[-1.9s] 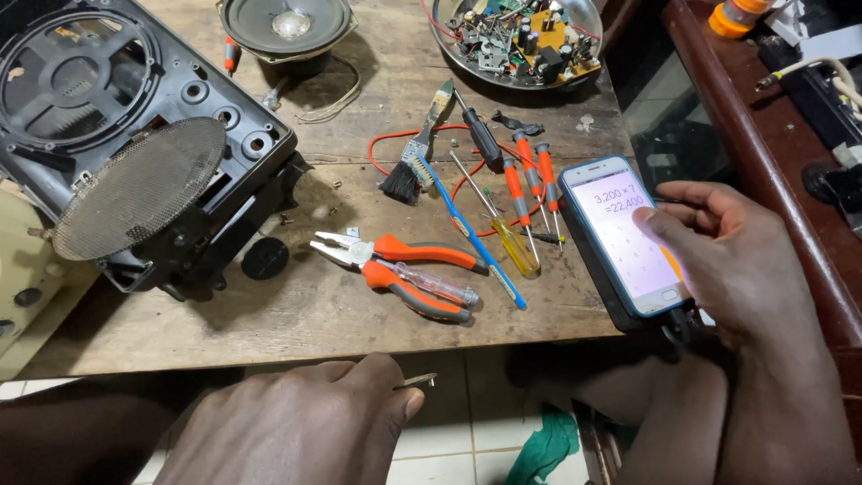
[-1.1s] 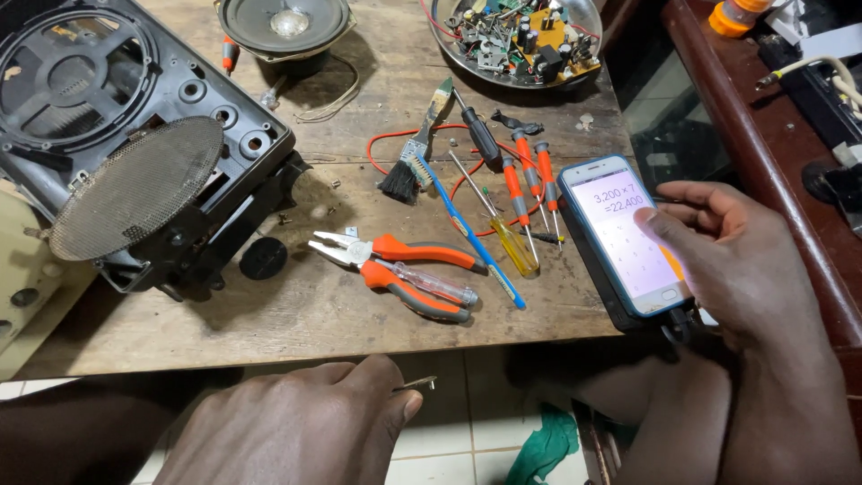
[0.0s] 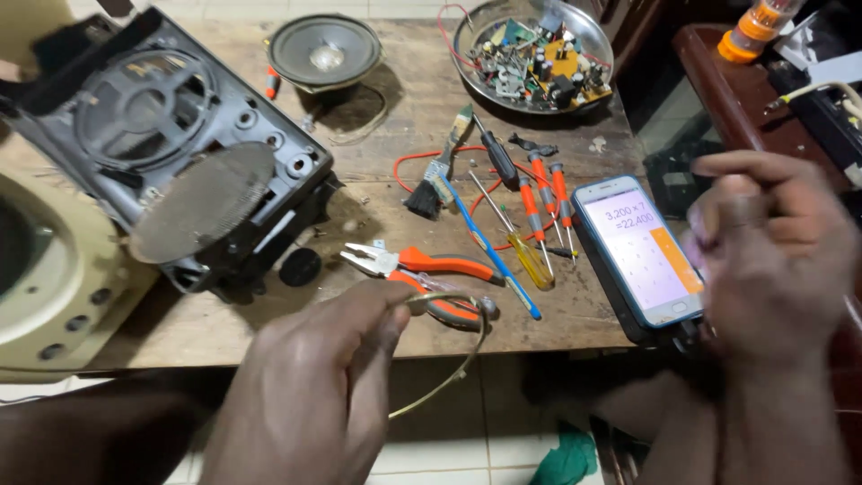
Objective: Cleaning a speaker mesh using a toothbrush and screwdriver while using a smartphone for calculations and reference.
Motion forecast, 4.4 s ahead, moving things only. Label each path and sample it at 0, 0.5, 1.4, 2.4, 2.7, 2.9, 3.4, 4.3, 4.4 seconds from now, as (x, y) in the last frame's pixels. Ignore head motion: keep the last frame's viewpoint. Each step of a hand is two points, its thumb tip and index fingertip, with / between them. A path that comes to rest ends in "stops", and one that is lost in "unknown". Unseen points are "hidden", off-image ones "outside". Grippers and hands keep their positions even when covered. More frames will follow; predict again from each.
round metal speaker mesh: (202, 202) (202, 202) (257, 184) (420, 337) hidden hidden hidden hidden hidden
silver trim ring: (415, 356) (456, 274) (444, 239) (433, 288) (540, 246) (497, 184) (478, 176) (438, 200) (439, 200)
left hand: (390, 328)/(407, 312) (287, 250)/(283, 237) (212, 274)/(140, 289) (364, 291)/(393, 281) unknown
right hand: (723, 184)/(714, 168) (516, 227)/(487, 232) (505, 234)/(472, 225) (498, 243)/(466, 279) (565, 215)/(513, 218) (569, 204)/(521, 207) (517, 181)/(484, 184) (527, 180)/(497, 182) (529, 179)/(500, 180)

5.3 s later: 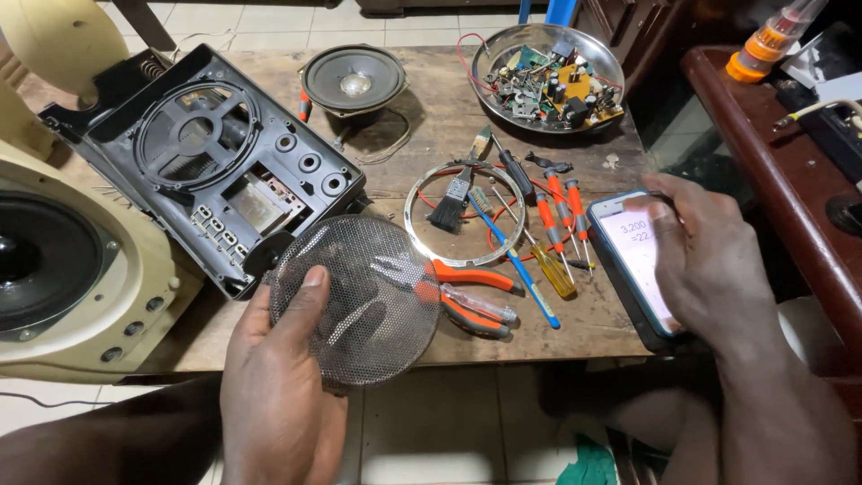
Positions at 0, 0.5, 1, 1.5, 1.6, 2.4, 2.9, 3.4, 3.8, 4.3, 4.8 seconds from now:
right hand: (691, 188)/(655, 187) (706, 186)/(671, 185) (724, 195)/(692, 191) (731, 195)/(702, 190) (737, 194)/(708, 189) (747, 171)/(721, 168) (710, 170)/(692, 164) (712, 186)/(698, 178) (698, 182)/(686, 172) (719, 192)/(710, 182) (738, 173)/(732, 161)

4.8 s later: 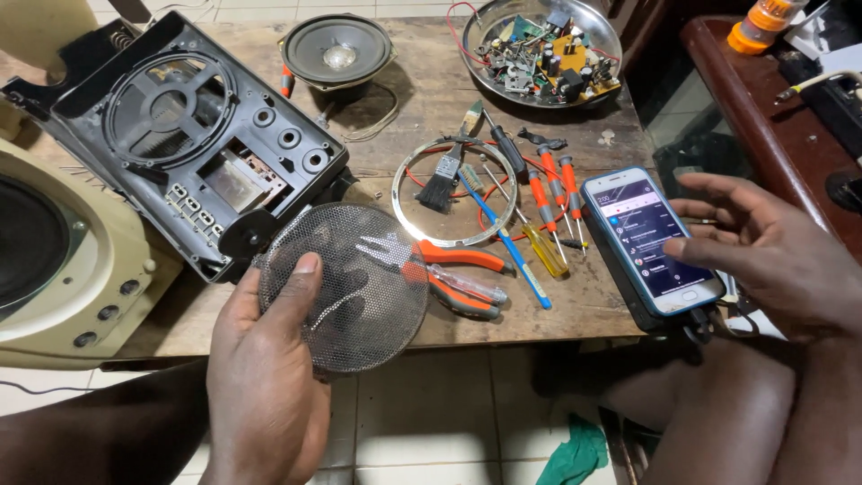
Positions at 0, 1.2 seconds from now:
right hand: (740, 146)/(734, 134) (765, 150)/(765, 137)

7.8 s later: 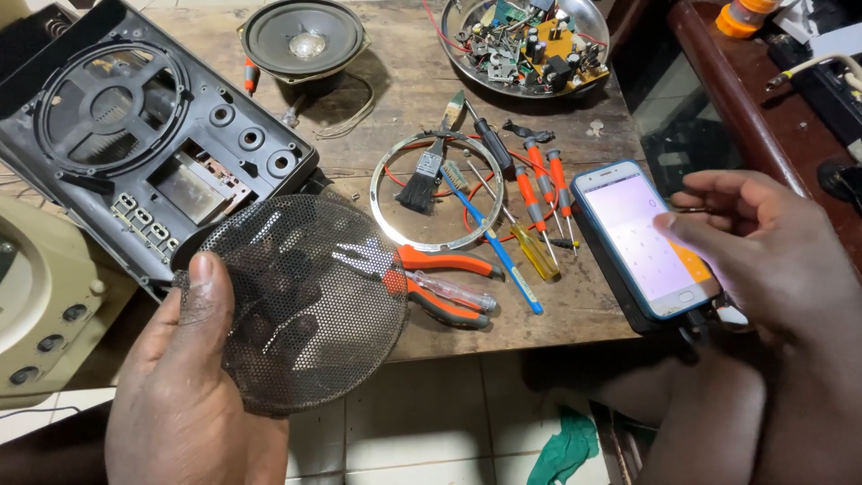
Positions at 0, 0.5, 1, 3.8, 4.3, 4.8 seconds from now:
right hand: (677, 235)/(674, 204) (684, 220)/(686, 187) (703, 227)/(704, 191) (686, 226)/(691, 184) (669, 212)/(677, 164) (706, 235)/(706, 186)

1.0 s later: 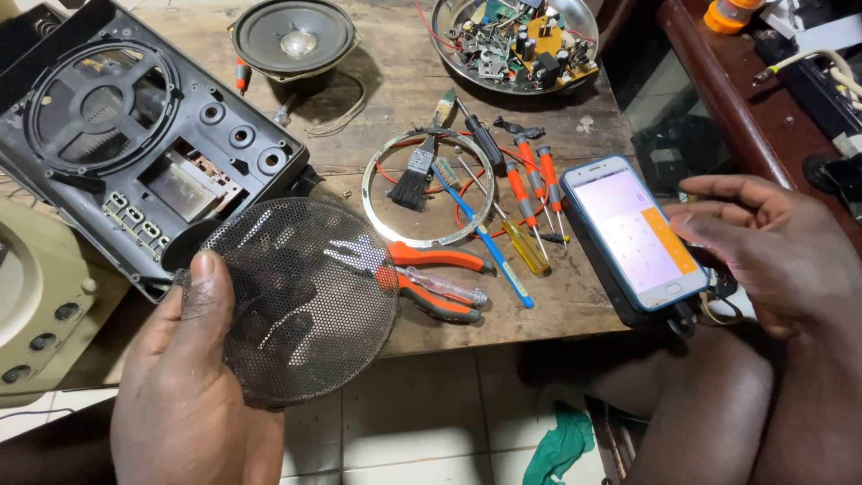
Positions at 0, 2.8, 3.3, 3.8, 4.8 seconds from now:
right hand: (689, 226)/(691, 191) (673, 225)/(678, 184) (656, 211)/(663, 164) (693, 234)/(693, 185) (673, 236)/(671, 216)

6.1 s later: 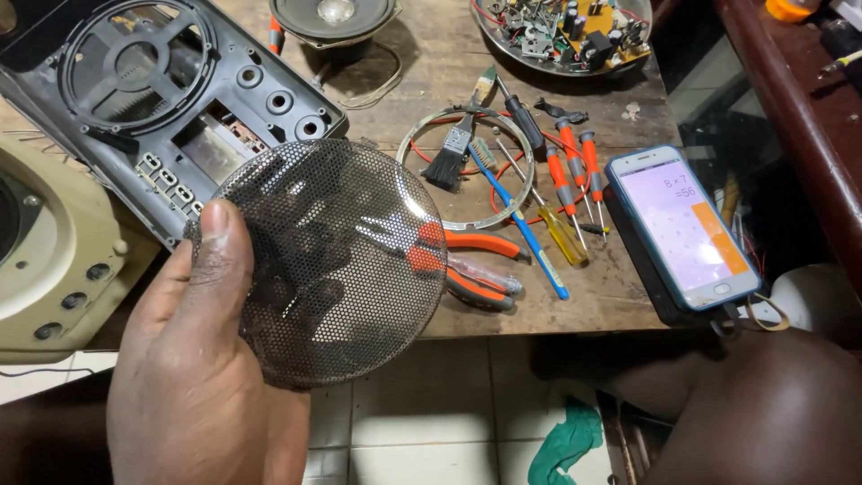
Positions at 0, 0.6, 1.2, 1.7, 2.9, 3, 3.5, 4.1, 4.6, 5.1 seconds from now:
round metal speaker mesh: (321, 263) (328, 271) stops
left hand: (209, 218)/(283, 181) (229, 229)/(295, 210) (236, 228)/(301, 201) (239, 229)/(308, 213) (236, 230)/(307, 211) (239, 227)/(306, 212) (238, 231)/(304, 210) (240, 231)/(306, 216) stops
right hand: outside/(694, 479) (761, 198)/(773, 181) (735, 210)/(736, 193) (722, 214)/(723, 195) (697, 294)/(702, 166) (709, 283)/(713, 164) (756, 254)/(744, 180) (753, 240)/(743, 181) (748, 221)/(737, 187) (737, 196)/(744, 165)

